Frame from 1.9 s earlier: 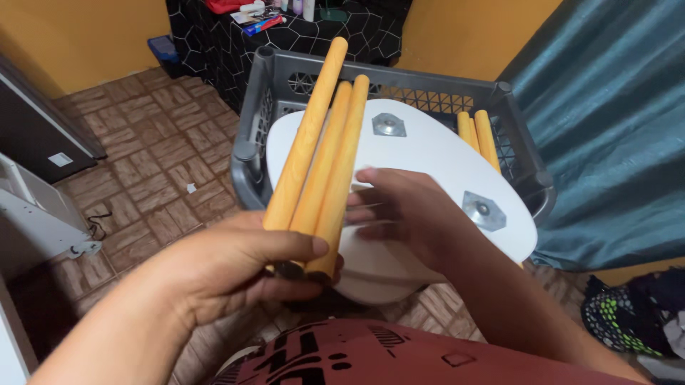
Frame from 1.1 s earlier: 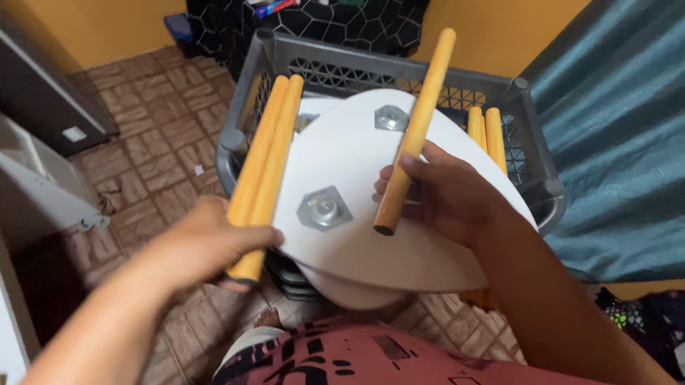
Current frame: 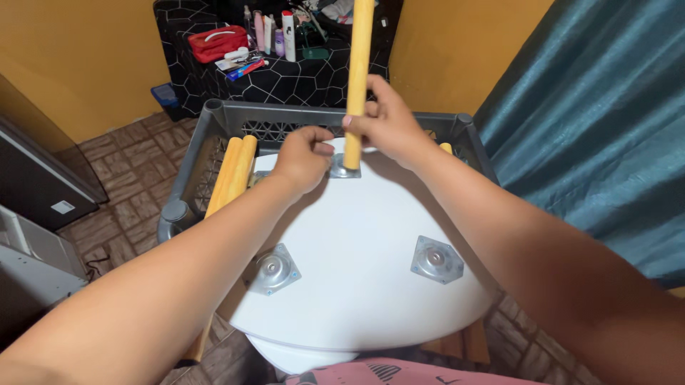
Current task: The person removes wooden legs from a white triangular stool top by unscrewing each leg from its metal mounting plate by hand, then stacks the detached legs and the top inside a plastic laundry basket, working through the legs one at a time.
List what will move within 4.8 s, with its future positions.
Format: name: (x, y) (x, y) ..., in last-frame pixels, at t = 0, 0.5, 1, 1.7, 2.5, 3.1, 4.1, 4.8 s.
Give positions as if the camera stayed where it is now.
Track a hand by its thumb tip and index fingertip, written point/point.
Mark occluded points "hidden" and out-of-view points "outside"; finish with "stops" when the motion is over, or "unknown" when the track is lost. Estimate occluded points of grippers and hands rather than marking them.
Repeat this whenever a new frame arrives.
tapered wooden leg: (358, 70) (472, 81) (345, 62) (349, 55) (345, 63) (351, 63) (354, 55) (339, 71)
left hand: (325, 150)/(330, 131) (333, 118)/(325, 104) (366, 109)/(359, 96) (359, 127)/(351, 108) (357, 122)/(349, 96) (359, 117)/(353, 97) (358, 131)/(346, 123) (358, 134)/(346, 122)
right hand: (350, 118)/(353, 88) (516, 61)/(439, 95) (353, 141)/(348, 126) (345, 146)/(345, 130) (344, 152)/(343, 137) (343, 159)/(341, 145) (347, 152)/(340, 139) (342, 159)/(346, 144)

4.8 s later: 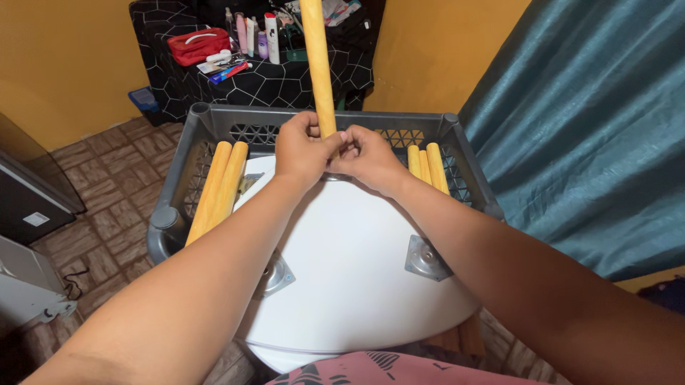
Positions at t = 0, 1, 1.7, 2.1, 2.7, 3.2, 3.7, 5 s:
tapered wooden leg: (320, 73) (334, 74) (335, 63) (334, 59) (332, 59) (331, 61) (331, 63) (339, 65)
right hand: (329, 161)/(331, 146) (323, 92)/(327, 78) (325, 101)/(341, 90) (324, 105)/(336, 92) (323, 111)/(333, 96) (324, 113)/(333, 102) (318, 115)/(333, 104) (330, 110)/(336, 100)

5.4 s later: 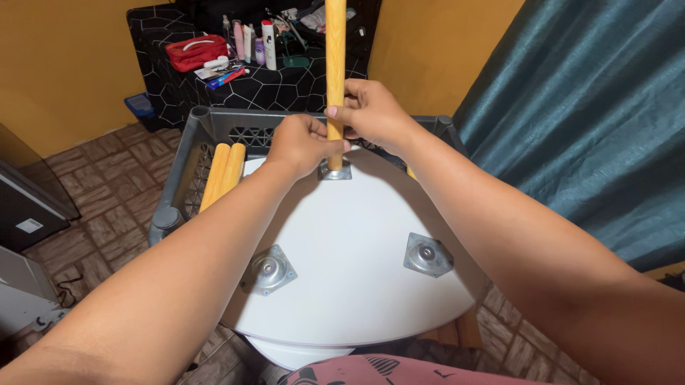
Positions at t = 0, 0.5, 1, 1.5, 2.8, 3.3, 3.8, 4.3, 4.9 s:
tapered wooden leg: (231, 171) (231, 171) (215, 254) (167, 240) (562, 134) (572, 129) (572, 139) (549, 140) (532, 145)
left hand: (342, 148)/(328, 141) (336, 152)/(325, 148) (237, 211)/(219, 185) (235, 163)/(239, 179) (410, 232)/(413, 217) (443, 264)/(434, 239) (441, 265)/(438, 233) (446, 262)/(441, 234) (442, 267)/(436, 224)
right hand: (328, 110)/(329, 101) (327, 113)/(331, 105) (333, 182)/(346, 157) (284, 219)/(284, 164) (444, 235)/(447, 218) (430, 244)/(447, 223) (434, 243)/(447, 231) (448, 238)/(451, 220) (453, 238)/(442, 207)

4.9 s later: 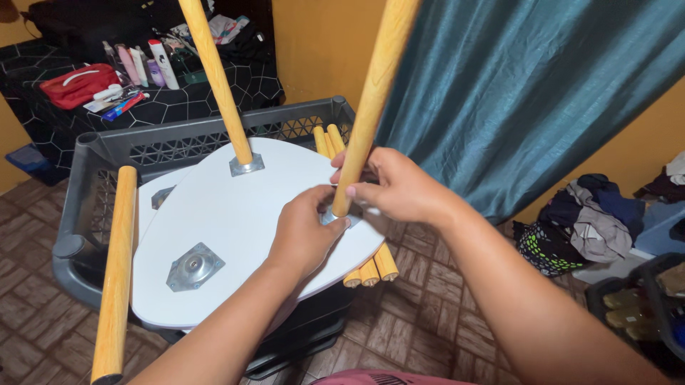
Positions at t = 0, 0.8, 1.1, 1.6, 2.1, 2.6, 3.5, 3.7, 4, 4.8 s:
tapered wooden leg: (376, 91) (395, 98) (401, 100) (413, 91) (388, 91) (398, 100) (384, 101) stops
left hand: (349, 222)/(336, 186) (350, 220)/(340, 192) (349, 214)/(340, 196) (357, 212)/(342, 198) (354, 210)/(343, 199) (358, 214)/(336, 200) (358, 211)/(342, 197) (353, 210)/(347, 191) (362, 216)/(341, 190) (355, 220)/(340, 200)
right hand: (348, 192)/(335, 168) (346, 191)/(349, 169) (338, 192)/(356, 168) (352, 195)/(354, 162) (360, 207)/(351, 172) (348, 200)/(351, 181) (356, 195)/(351, 179) (360, 190)/(344, 167) (358, 191)/(343, 171) (348, 197)/(346, 180)

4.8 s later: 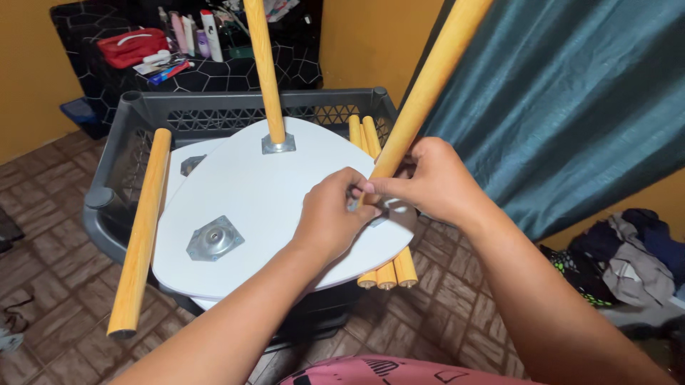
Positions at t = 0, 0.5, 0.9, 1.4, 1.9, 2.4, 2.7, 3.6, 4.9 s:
tapered wooden leg: (427, 86) (433, 80) (433, 79) (433, 85) (427, 87) (429, 90) (427, 92) (449, 91) (449, 91)
tapered wooden leg: (144, 225) (144, 225) (144, 225) (144, 225) (144, 225) (144, 225) (144, 225) (133, 218) (102, 85)
left hand: (377, 212)/(364, 190) (376, 207)/(371, 186) (375, 203)/(370, 183) (372, 209)/(370, 184) (379, 214)/(363, 186) (376, 212)/(364, 182) (375, 209)/(362, 195) (131, 238)/(98, 207) (202, 202)/(181, 179)
right hand: (373, 187)/(374, 169) (370, 180)/(375, 160) (368, 170)/(376, 145) (373, 175)/(381, 156) (375, 175)/(383, 159) (380, 174)/(383, 155) (378, 175)/(383, 159) (279, 243)/(290, 235) (215, 211)/(191, 193)

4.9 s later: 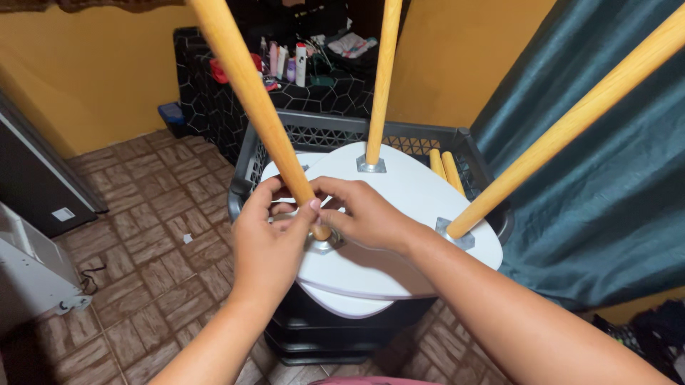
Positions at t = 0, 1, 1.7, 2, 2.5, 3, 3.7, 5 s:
tapered wooden leg: (255, 102) (265, 113) (269, 124) (271, 123) (274, 124) stops
left hand: (314, 207)/(296, 185) (308, 191)/(297, 169) (315, 193)/(293, 175) (316, 191)/(297, 173) (320, 195)/(299, 179) (318, 196)/(298, 183) (320, 197)/(302, 184) (323, 203)/(312, 193)
right hand: (316, 217)/(300, 198) (321, 244)/(304, 214) (313, 256)/(314, 230) (313, 256)/(314, 234) (318, 258)/(332, 237) (316, 257)/(325, 232) (315, 255)/(322, 233) (318, 254)/(320, 237)

